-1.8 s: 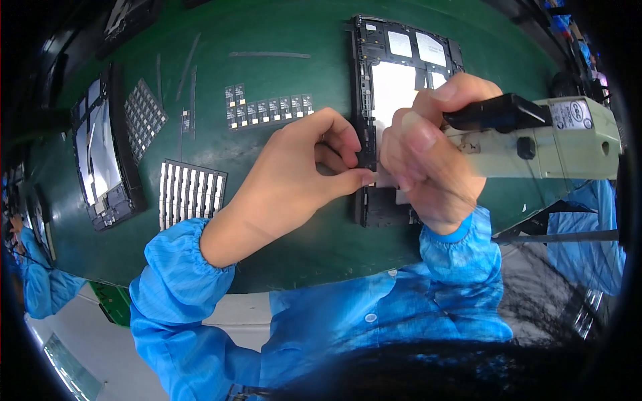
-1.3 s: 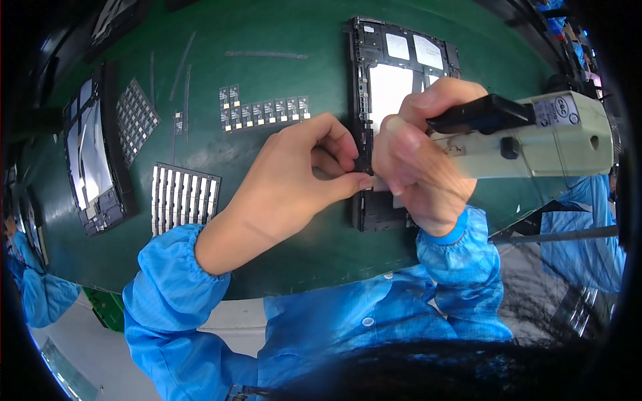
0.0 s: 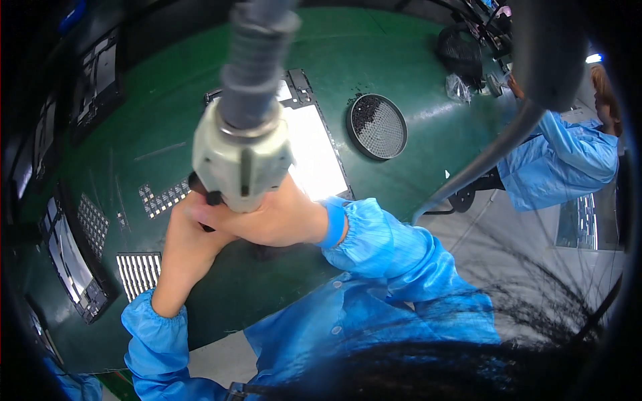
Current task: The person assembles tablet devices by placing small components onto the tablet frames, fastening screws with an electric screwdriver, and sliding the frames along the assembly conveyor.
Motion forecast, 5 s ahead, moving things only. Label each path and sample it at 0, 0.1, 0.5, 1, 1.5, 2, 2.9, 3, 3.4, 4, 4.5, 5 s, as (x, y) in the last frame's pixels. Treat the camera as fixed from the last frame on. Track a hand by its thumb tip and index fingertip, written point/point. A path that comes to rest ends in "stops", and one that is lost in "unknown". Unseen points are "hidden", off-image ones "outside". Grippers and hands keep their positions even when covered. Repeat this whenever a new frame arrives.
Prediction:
cream electric screwdriver: (243, 150) (258, 128) (470, 102) (455, 91) (453, 94) (418, 137) (310, 190) (310, 187) (325, 172) (455, 114) (448, 108) (424, 81)
black tablet frame with silver panels: (293, 155) (293, 155) (293, 155) (293, 155) (293, 155) (293, 155) (293, 155) (293, 155) (260, 143) (246, 90) (185, 21) (185, 21)
left hand: (241, 223)/(232, 189) (241, 224)/(230, 193) (241, 230)/(224, 214) (235, 234)/(218, 218) (236, 232)/(219, 216) (256, 216)/(238, 212) (252, 219)/(242, 209) (252, 219)/(242, 209) (245, 218)/(239, 207) (261, 157)/(225, 110) (80, 144)/(53, 127) (30, 155)/(34, 151)
right hand: (201, 218)/(189, 179) (206, 205)/(197, 171) (420, 96)/(426, 82) (394, 95)/(404, 81) (392, 96)/(401, 81) (319, 154)/(339, 104) (243, 209)/(248, 172) (242, 210)/(248, 175) (225, 215)/(231, 200) (363, 123)/(376, 82) (394, 100)/(398, 77) (363, 90)/(371, 67)

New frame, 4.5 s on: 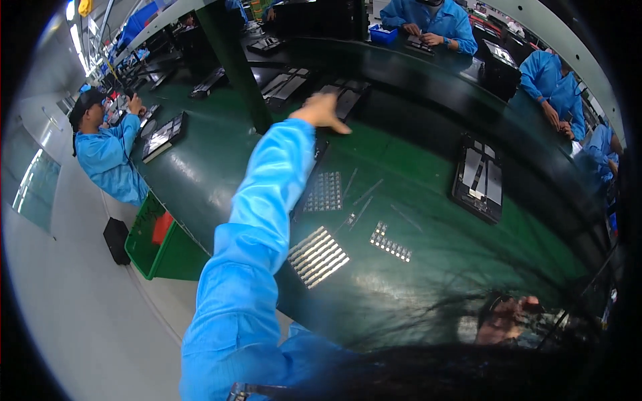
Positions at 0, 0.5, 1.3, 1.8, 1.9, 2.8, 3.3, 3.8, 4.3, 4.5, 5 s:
cream electric screwdriver: (537, 326) (538, 301) (556, 342) (554, 341) (551, 339) (546, 341) (542, 341) (534, 336) (533, 331) (551, 335) (542, 333)
black tablet frame with silver panels: (343, 99) (336, 91) (459, 250) (457, 258) stops
small flex component: hidden hidden hidden hidden hidden (427, 260) (420, 267) (414, 263) (413, 263) (420, 270) (414, 267)
left hand: (350, 137)/(338, 100) (314, 91)/(313, 90) (432, 275)/(423, 254) (376, 246)/(385, 221) (369, 243)/(376, 216) (425, 261)/(425, 254) (419, 264)/(418, 258) (415, 260)/(418, 238) (414, 262)/(421, 239) (420, 268)/(430, 246) (415, 267)/(429, 241)
right hand: (518, 303)/(530, 292) (511, 287)/(524, 277) (539, 325)/(550, 311) (537, 329)/(547, 314) (534, 327)/(545, 313) (523, 326)/(534, 316) (519, 324)/(529, 315) (514, 319)/(525, 313) (514, 315)/(525, 308) (531, 316)/(539, 306) (518, 314)/(530, 305)

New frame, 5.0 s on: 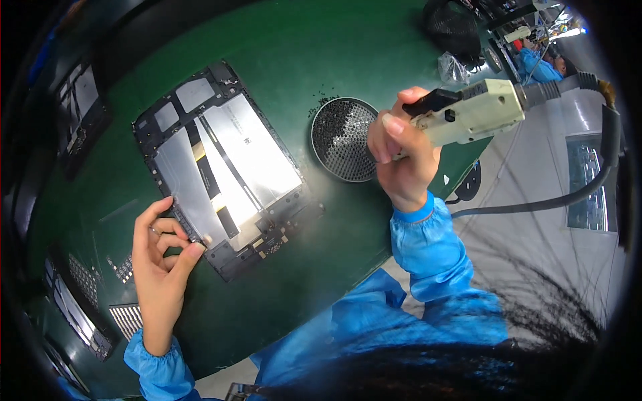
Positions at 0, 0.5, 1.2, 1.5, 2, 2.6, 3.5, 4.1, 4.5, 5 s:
cream electric screwdriver: (471, 113) (452, 104) (403, 93) (387, 86) (256, 140) (214, 173) (208, 219) (250, 212) (228, 226) (232, 165)
left hand: (199, 244)/(171, 200) (198, 243)/(168, 201) (194, 241)/(165, 198) (196, 252)/(164, 207) (213, 240)/(178, 196) (219, 245)/(185, 194) (222, 243)/(216, 230) (221, 241)/(214, 231) (221, 243)/(212, 234) (222, 239)/(188, 218)
right hand: (393, 120)/(397, 87) (375, 107)/(383, 79) (336, 109)/(347, 90) (326, 103)/(337, 82) (168, 199)/(166, 145) (163, 206)/(150, 161) (181, 208)/(137, 162) (186, 201)/(152, 146) (179, 212)/(140, 163) (161, 205)/(152, 157)

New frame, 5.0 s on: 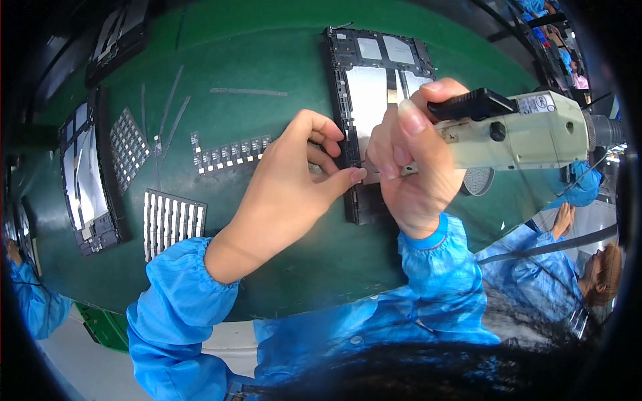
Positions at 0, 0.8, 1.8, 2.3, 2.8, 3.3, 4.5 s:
cream electric screwdriver: (512, 132) (488, 116) (577, 183) (555, 178) (550, 171) (565, 170) (505, 152)
left hand: (360, 178)/(336, 141) (360, 177)/(340, 145) (355, 184)/(357, 144) (315, 176)/(319, 135) (311, 175)/(314, 135) (349, 157)/(350, 132) unknown
right hand: (405, 109)/(423, 74) (352, 120)/(378, 102) (543, 169)/(552, 155) (522, 151)/(530, 140) (515, 146)/(521, 134) (513, 151)/(532, 105) (417, 135)/(427, 97)

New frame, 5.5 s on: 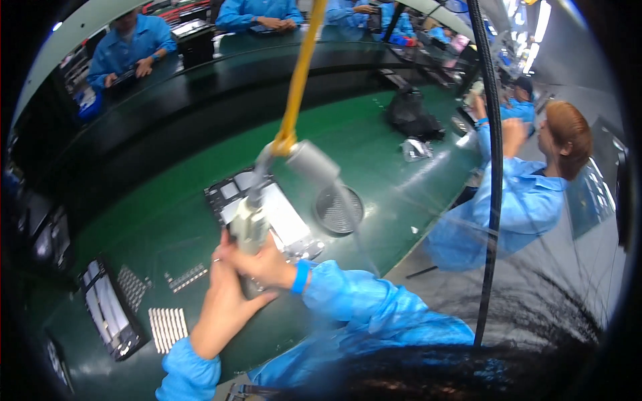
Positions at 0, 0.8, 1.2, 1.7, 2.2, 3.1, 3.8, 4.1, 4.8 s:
cream electric screwdriver: (250, 226) (380, 151) (420, 154) (415, 159) (409, 156) (393, 137) (330, 158) (328, 161) (283, 177)
black tablet frame with silver panels: (266, 219) (223, 138) stops
black tablet frame with silver panels: (108, 309) (108, 309) (107, 309) (93, 310) (187, 234) (274, 220) stops
small flex component: hidden hidden hidden hidden hidden (178, 258) (231, 241) (258, 248) (259, 254)
left hand: (272, 288)/(244, 245) (199, 209)/(177, 172) (123, 357)/(107, 339) (94, 359)/(96, 350) (161, 311)/(165, 294) (186, 266)/(171, 250) (223, 248)/(223, 238) (254, 253)/(255, 244) (259, 259)/(244, 247)
right hand: (229, 253)/(227, 235) (338, 169)/(338, 152) (391, 172)/(390, 153) (381, 170)/(381, 154) (373, 169)/(376, 155) (362, 149)/(347, 125) (286, 184)/(279, 164) (286, 185)/(279, 166) (243, 196)/(241, 179)

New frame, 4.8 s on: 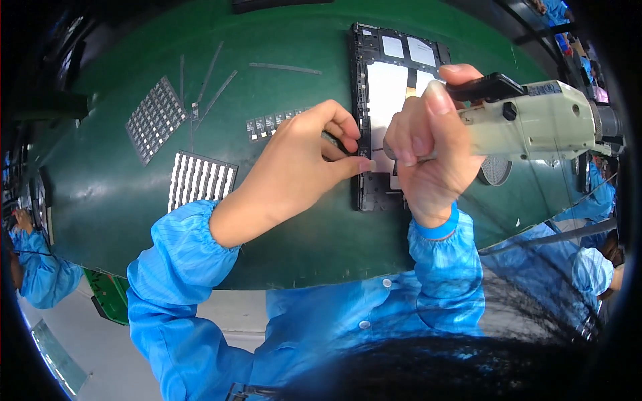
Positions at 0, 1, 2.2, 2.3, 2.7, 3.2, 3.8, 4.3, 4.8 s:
cream electric screwdriver: (522, 122) (489, 108) (565, 189) (564, 187) (564, 184) (585, 215) (522, 198) (508, 194) (505, 180)
left hand: (364, 166)/(350, 138) (365, 164)/(346, 136) (327, 168)/(312, 136) (323, 166)/(306, 135) (331, 169)/(319, 134) (337, 161)/(323, 142) (359, 162)/(341, 151) (355, 162)/(347, 152) (360, 165)/(353, 150)
right hand: (435, 87)/(436, 55) (359, 105)/(385, 91) (534, 157)/(545, 146) (533, 157)/(544, 146) (531, 154)/(541, 149) (554, 174)/(567, 159) (390, 158)/(431, 110) (383, 157)/(417, 125) (373, 150)/(413, 144)

